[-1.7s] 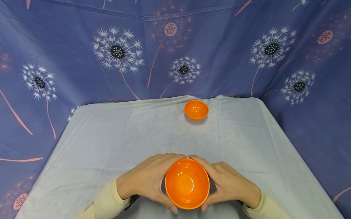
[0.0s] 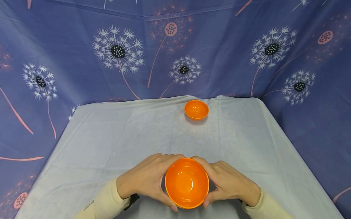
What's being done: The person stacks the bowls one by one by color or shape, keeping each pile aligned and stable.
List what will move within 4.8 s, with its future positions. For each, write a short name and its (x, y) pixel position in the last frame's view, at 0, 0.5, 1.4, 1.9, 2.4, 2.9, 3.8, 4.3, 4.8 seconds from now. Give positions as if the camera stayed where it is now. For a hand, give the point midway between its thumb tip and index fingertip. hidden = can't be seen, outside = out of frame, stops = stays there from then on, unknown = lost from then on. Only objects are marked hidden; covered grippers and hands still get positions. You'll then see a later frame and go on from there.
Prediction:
right hand: (200, 184) (201, 185) (210, 146) (214, 110) (214, 105) (209, 106) (207, 108) stops

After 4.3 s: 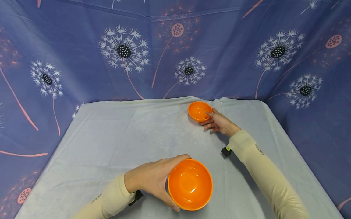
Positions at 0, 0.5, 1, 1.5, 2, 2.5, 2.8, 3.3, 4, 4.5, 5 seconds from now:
orange plastic bowl: (200, 112) (200, 112) (199, 113) (202, 117) (204, 125) (206, 128) (207, 131) (207, 140) (204, 158) (202, 166) (200, 174)
right hand: (211, 110) (211, 110) (211, 110) (211, 111) (211, 115) (212, 118) (212, 120) (211, 127) (207, 141) (204, 147) (201, 155)

